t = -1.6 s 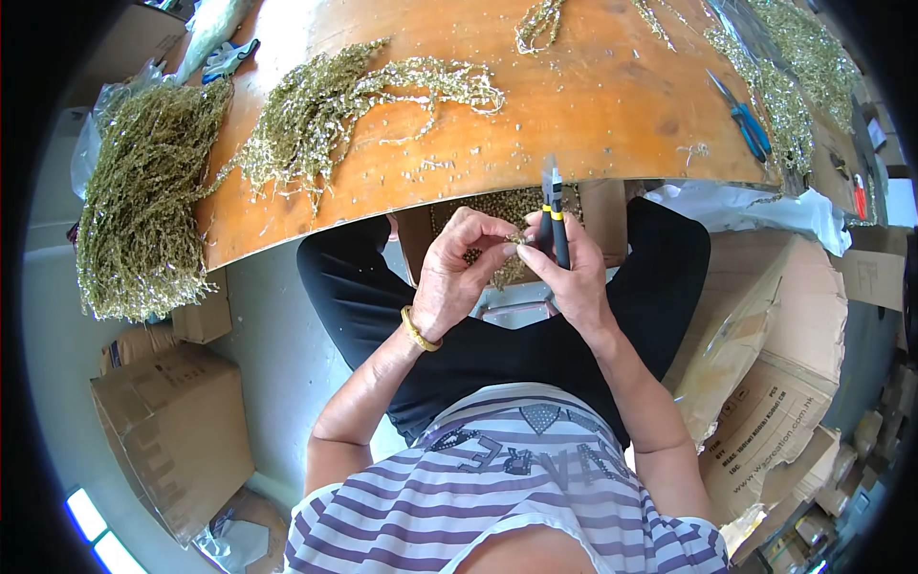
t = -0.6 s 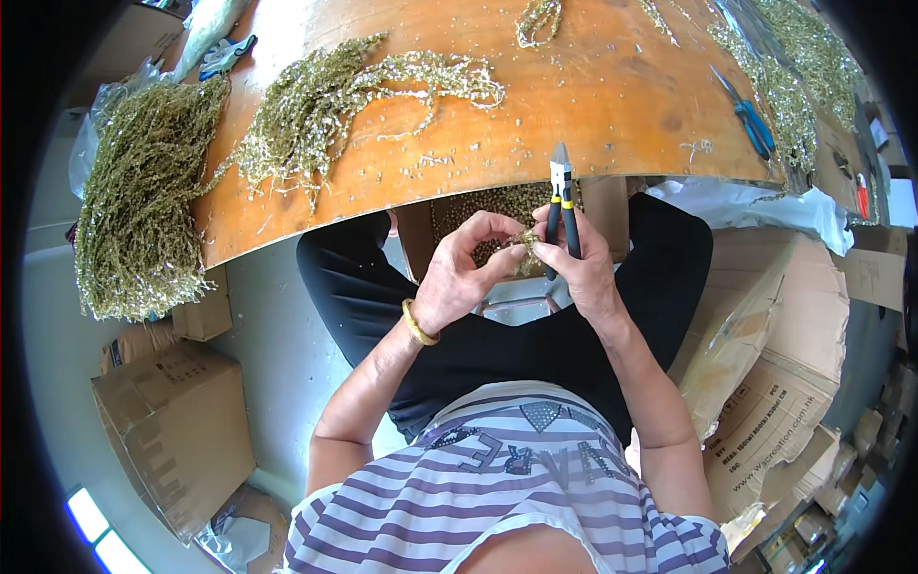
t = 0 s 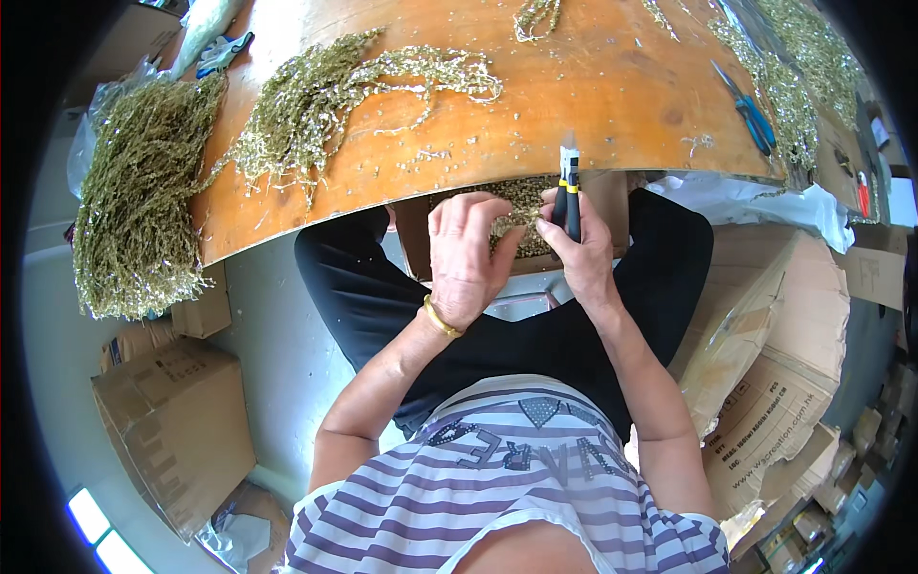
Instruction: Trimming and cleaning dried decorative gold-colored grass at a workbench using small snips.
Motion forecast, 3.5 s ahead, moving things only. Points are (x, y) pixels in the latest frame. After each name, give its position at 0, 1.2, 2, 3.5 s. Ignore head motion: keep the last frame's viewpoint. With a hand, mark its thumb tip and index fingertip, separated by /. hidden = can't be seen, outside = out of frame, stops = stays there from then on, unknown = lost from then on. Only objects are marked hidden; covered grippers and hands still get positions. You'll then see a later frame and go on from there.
black and yellow snips: (568, 191) (553, 198) (546, 197) (536, 206)
small bunch of gold grass strands: (522, 230) (516, 242) (510, 262) (500, 257)
right hand: (541, 224)/(543, 200) (527, 238)/(529, 212) (524, 238)/(524, 216) (523, 252)/(522, 224)

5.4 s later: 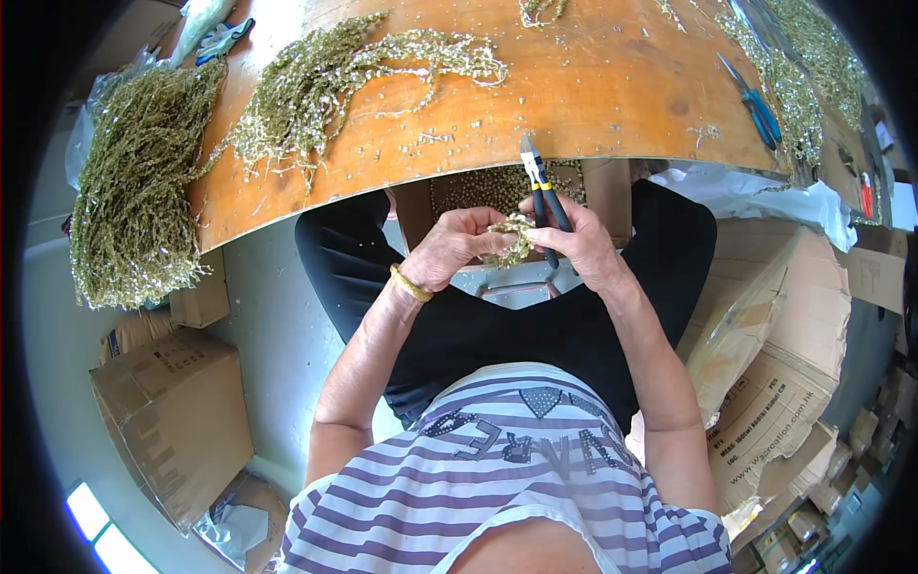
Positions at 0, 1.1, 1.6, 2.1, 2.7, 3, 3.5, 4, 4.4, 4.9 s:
black and yellow snips: (541, 188) (533, 198) (535, 193) (539, 191) (539, 189) (541, 189) (545, 212) (537, 213) (541, 207) (583, 192)
small bunch of gold grass strands: (509, 240) (509, 237) (513, 244) (513, 245) (511, 241) (511, 242) (510, 234) (508, 242) (507, 232) (524, 213)
right hand: (530, 232)/(524, 210) (524, 236)/(525, 214) (527, 234)/(523, 215) (529, 232)/(523, 215) (528, 230)/(522, 214) (530, 227)/(523, 211) (524, 245)/(529, 219) (525, 245)/(528, 219) (514, 242)/(523, 223) (543, 217)/(557, 191)

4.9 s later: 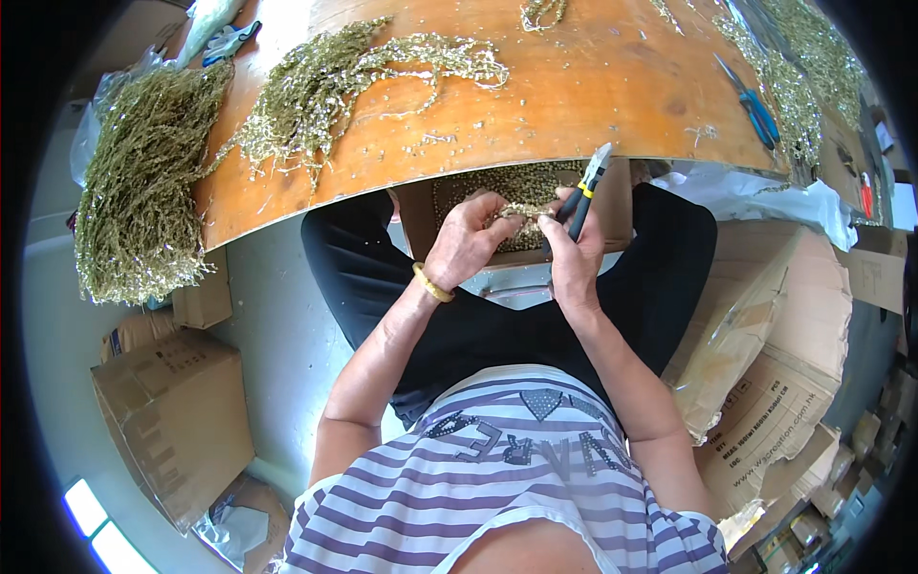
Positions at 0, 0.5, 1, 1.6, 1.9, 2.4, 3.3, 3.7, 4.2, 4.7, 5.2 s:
black and yellow snips: (584, 192) (550, 186) (589, 172) (543, 203) (564, 187) (603, 182) (615, 214) (611, 202) (627, 199) (646, 165) (681, 68)
small bunch of gold grass strands: (525, 214) (526, 211) (530, 212) (514, 220) (521, 208) (537, 204) (547, 251) (541, 231) (537, 230) (546, 198) (586, 53)
left hand: (514, 221)/(510, 221) (522, 216)/(512, 205) (502, 199)/(515, 210) (508, 207)/(514, 224) (471, 191)/(492, 210) (473, 186)/(482, 204) (479, 202)/(497, 226) (471, 218)/(471, 234) (478, 247)/(484, 222) (447, 212)/(435, 224) (466, 23)/(474, 22)
right hand: (544, 218)/(558, 192) (554, 213)/(565, 184) (562, 205)/(557, 183) (514, 248)/(521, 202) (557, 214)/(562, 189) (602, 226)/(577, 195) (631, 266)/(598, 242) (619, 256)/(590, 229) (614, 246)/(604, 217) (645, 210)/(623, 189) (665, 94)/(653, 81)

